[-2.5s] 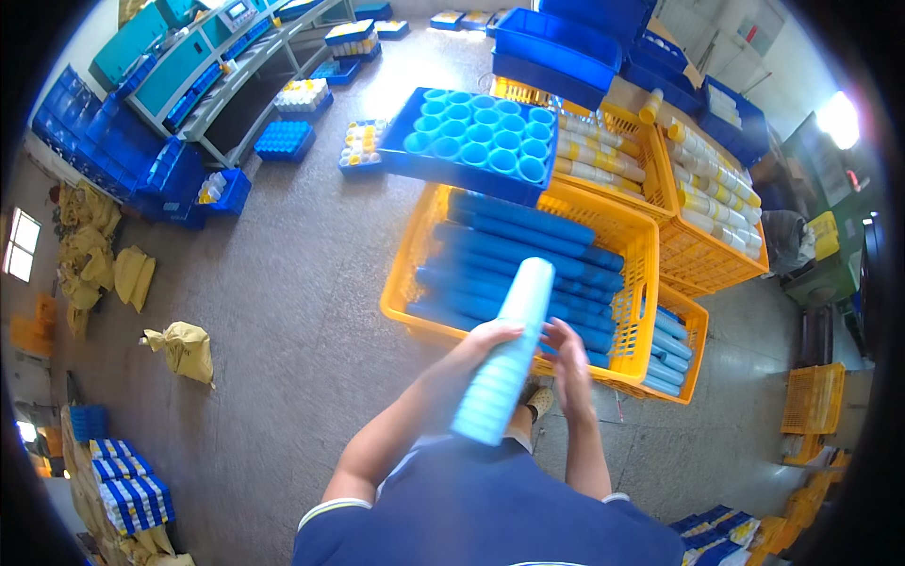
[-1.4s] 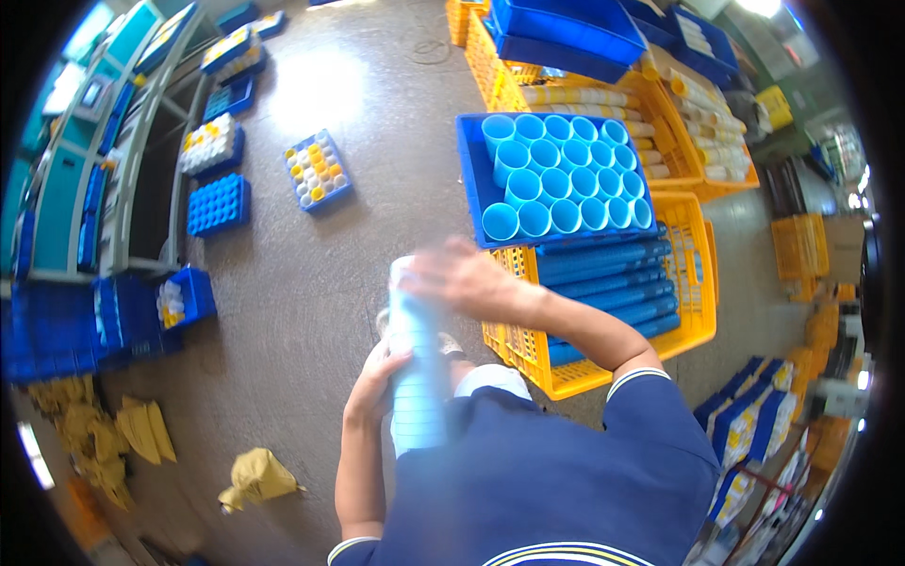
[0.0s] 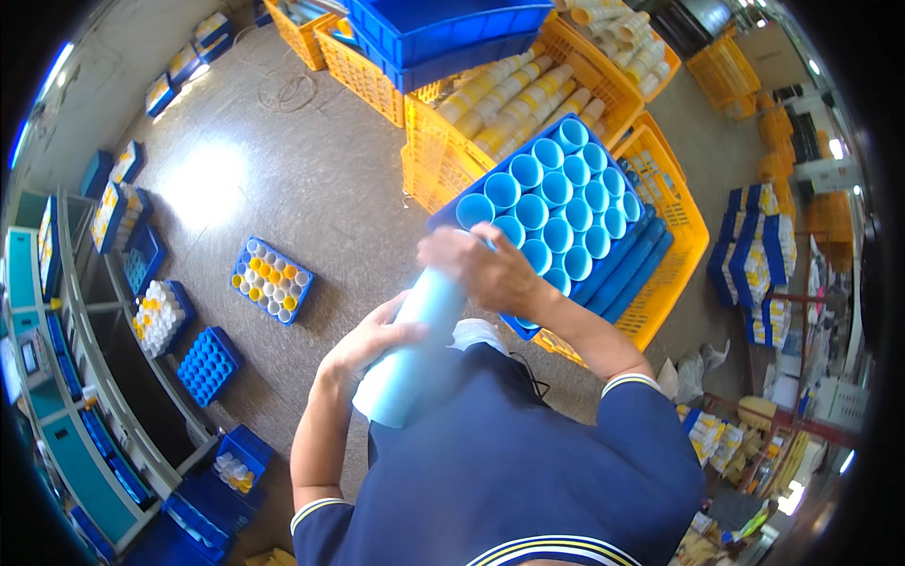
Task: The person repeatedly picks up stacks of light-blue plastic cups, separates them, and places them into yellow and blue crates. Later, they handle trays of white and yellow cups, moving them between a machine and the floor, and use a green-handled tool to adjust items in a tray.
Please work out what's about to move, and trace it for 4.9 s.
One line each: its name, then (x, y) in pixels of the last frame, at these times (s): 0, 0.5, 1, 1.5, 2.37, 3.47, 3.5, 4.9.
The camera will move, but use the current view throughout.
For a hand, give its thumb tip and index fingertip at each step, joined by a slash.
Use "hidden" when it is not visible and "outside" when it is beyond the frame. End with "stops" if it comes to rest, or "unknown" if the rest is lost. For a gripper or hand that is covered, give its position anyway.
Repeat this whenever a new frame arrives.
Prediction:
long stack of light-blue cups: (413, 344) (386, 325) (382, 382) (382, 366) (355, 371) (369, 250) (370, 250) (337, 254)
left hand: (423, 331)/(435, 304) (397, 351)/(417, 285) (386, 429)/(428, 348) (373, 418)/(409, 330) (399, 358)/(427, 298) (357, 354)/(350, 351) (360, 356)/(351, 352) (329, 280)/(328, 283)
right hand: (452, 269)/(433, 256) (443, 298)/(432, 281) (447, 371)/(441, 351) (446, 339)/(433, 317) (423, 357)/(414, 337) (371, 266)/(384, 242) (373, 264)/(384, 240) (347, 260)/(350, 252)

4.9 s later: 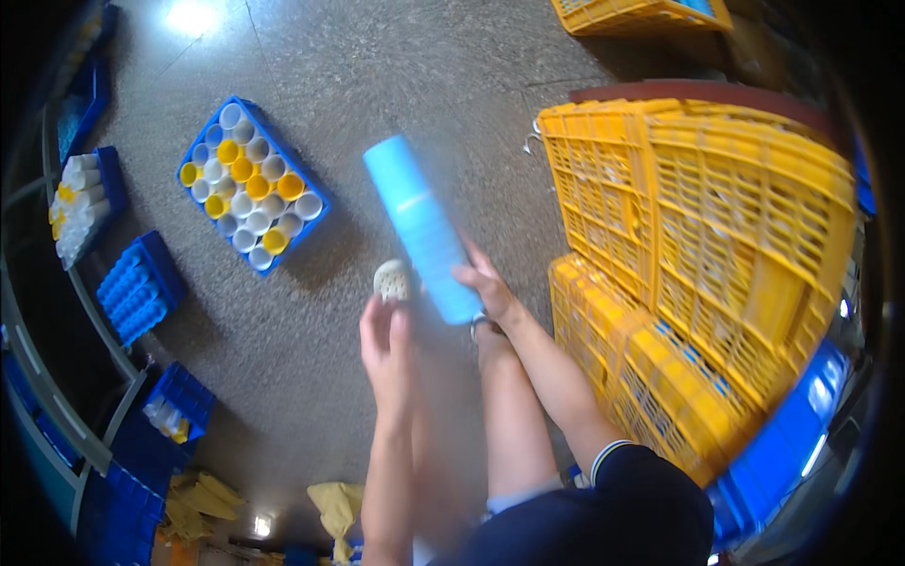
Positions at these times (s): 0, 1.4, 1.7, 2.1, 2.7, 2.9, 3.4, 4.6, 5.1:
long stack of light-blue cups: (421, 229) hidden hidden outside outside outside outside outside (787, 495)
short stack of light-blue cups: hidden hidden hidden (690, 524) (687, 504) (677, 507) (691, 543) (662, 559) (647, 556)
left hand: (405, 316)/(388, 298) outside unknown

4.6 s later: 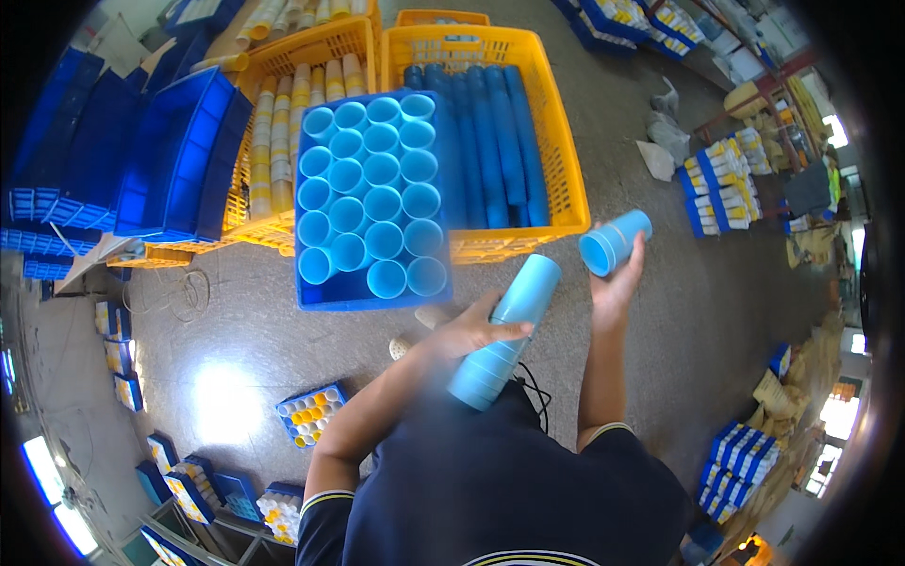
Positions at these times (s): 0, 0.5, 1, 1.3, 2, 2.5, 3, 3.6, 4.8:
long stack of light-blue cups: (505, 333) (416, 128) (494, 230) (514, 286) (500, 322) (501, 319) (514, 306) (515, 294) (572, 368)
short stack of light-blue cups: (615, 242) (628, 251) (592, 198) (581, 212) (549, 260) (619, 207) (592, 202) (536, 231) (627, 354)
light-blue plastic cup: hidden hidden (447, 148) (454, 169) (472, 220) stops
left hand: (535, 325)/(518, 298) (417, 100)/(429, 111) (523, 225)/(520, 208) (554, 274)/(545, 241) (545, 310)/(543, 272) (537, 316)/(523, 295) (552, 283)/(532, 277) (554, 265)/(537, 250) (580, 399)/(582, 332)
right hand: (644, 234)/(622, 228) (651, 247)/(641, 245) (625, 192)/(594, 185) (607, 201)/(576, 192) (572, 228)/(551, 228) (611, 196)/(633, 203) (579, 194)/(608, 192) (565, 216)/(532, 219) (659, 374)/(665, 290)

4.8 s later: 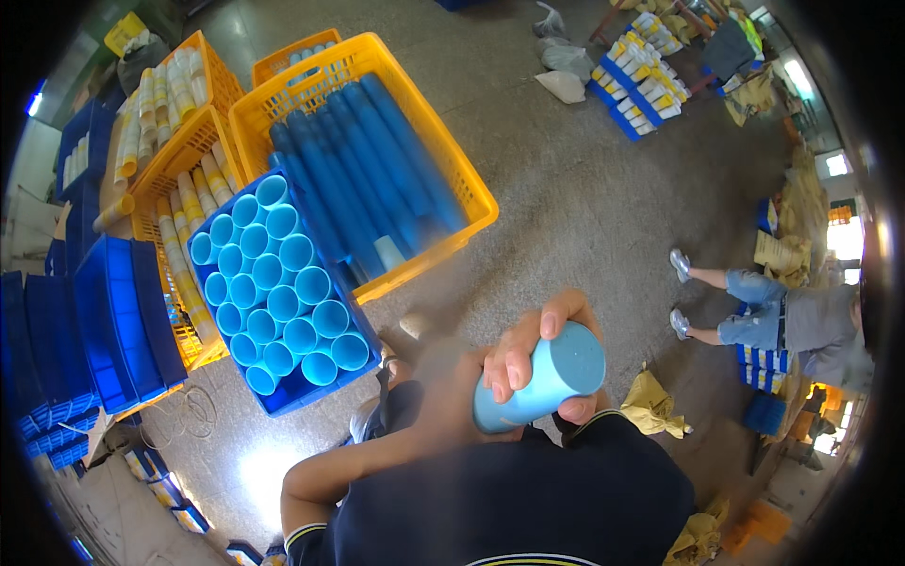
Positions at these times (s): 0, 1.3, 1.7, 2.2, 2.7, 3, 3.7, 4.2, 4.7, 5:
long stack of light-blue cups: (502, 403) (429, 336) (441, 319) (475, 344) (450, 323) (416, 263) (186, 302) (191, 368) (194, 370) (193, 360)
short stack of light-blue cups: (559, 368) (453, 158) (465, 195) (505, 285) (545, 196) (498, 192) (196, 196) stops
light-blue plastic cup: (389, 253) (389, 253) (389, 253) (389, 253) (389, 253) (390, 254) (391, 255) (392, 256) (291, 148) (153, 207)
left hand: (522, 428)/(502, 362) (448, 317)/(434, 300) (471, 300)/(441, 260) (497, 356)/(467, 305) (484, 330)/(451, 281) (424, 243)/(429, 235) (157, 286)/(186, 274) (165, 373)/(190, 354) (173, 384)/(192, 350) (174, 376)/(192, 341)
right hand: (570, 420)/(549, 329) (455, 180)/(480, 150) (475, 178)/(453, 185) (508, 279)/(487, 250) (590, 179)/(548, 170) (519, 166)/(483, 175) (370, 212)/(386, 212) (396, 262)/(409, 243) (318, 125)/(311, 136) (188, 173)/(205, 149)

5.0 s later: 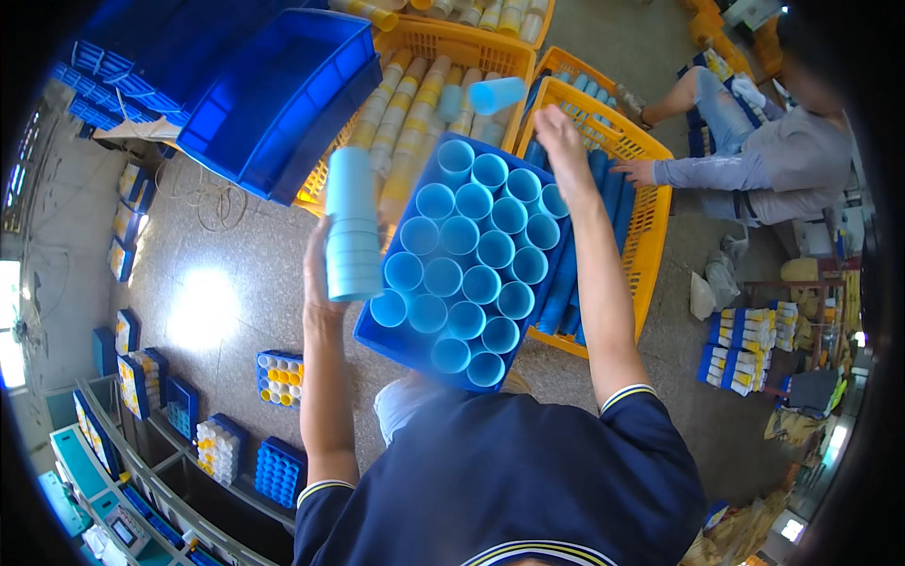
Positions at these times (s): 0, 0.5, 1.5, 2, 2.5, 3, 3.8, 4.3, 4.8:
long stack of light-blue cups: (352, 226) (542, 356) (572, 397) (561, 397) (565, 413) (561, 406) (547, 407) (548, 406) (553, 401)
light-blue plastic cup: hidden hidden (657, 348) (644, 354) (667, 387) (608, 204) (470, 130) hidden hidden
left hand: (321, 220)/(364, 208) (545, 375)/(546, 351) (587, 404)/(571, 390) (581, 391)/(562, 392) (587, 400)/(574, 414) (587, 393)/(570, 404) (563, 392)/(556, 409) (566, 389)/(562, 408) (572, 387)/(559, 395)
right hand: (540, 112)/(547, 103) (615, 317)/(586, 298) (681, 353)/(666, 343) (652, 354)/(649, 339) (657, 386)/(676, 381) (652, 209)/(626, 195) (567, 321)/(589, 304) (570, 311)/(596, 297) (608, 346)/(619, 347)

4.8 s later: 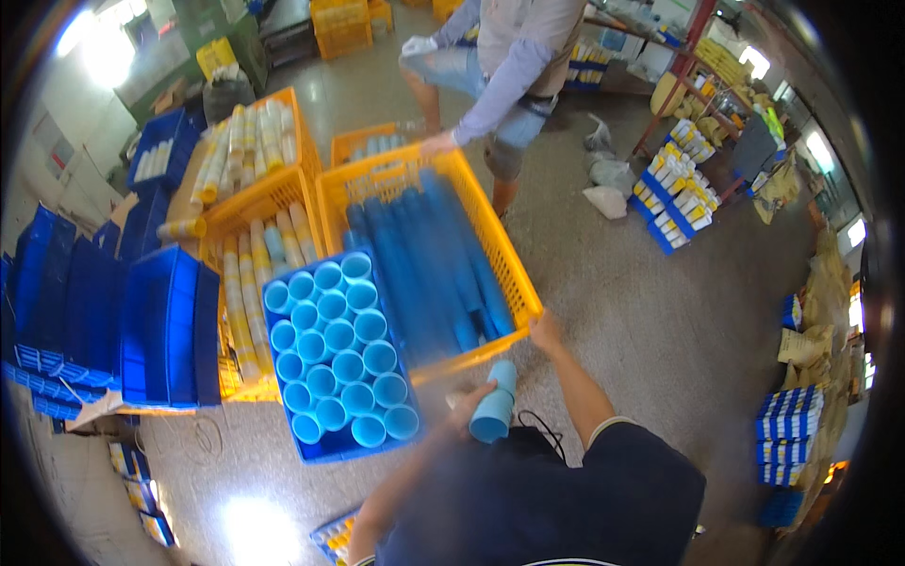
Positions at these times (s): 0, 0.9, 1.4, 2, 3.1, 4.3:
long stack of light-blue cups: (495, 402) (501, 404) (495, 397) (524, 367) (502, 389) (503, 405)
light-blue plastic cup: hidden hidden hidden hidden (558, 281) (244, 244)
left hand: (494, 379)/(502, 392) (504, 383)/(515, 400) (495, 379)/(506, 395) (499, 381)/(505, 360) (480, 394)/(469, 383) (462, 406)/(470, 393)
right hand: (532, 318)/(544, 309) (506, 329)/(514, 299) (492, 345)/(499, 321) (546, 336)/(531, 336) (566, 272)/(566, 270) (527, 411)/(516, 380)

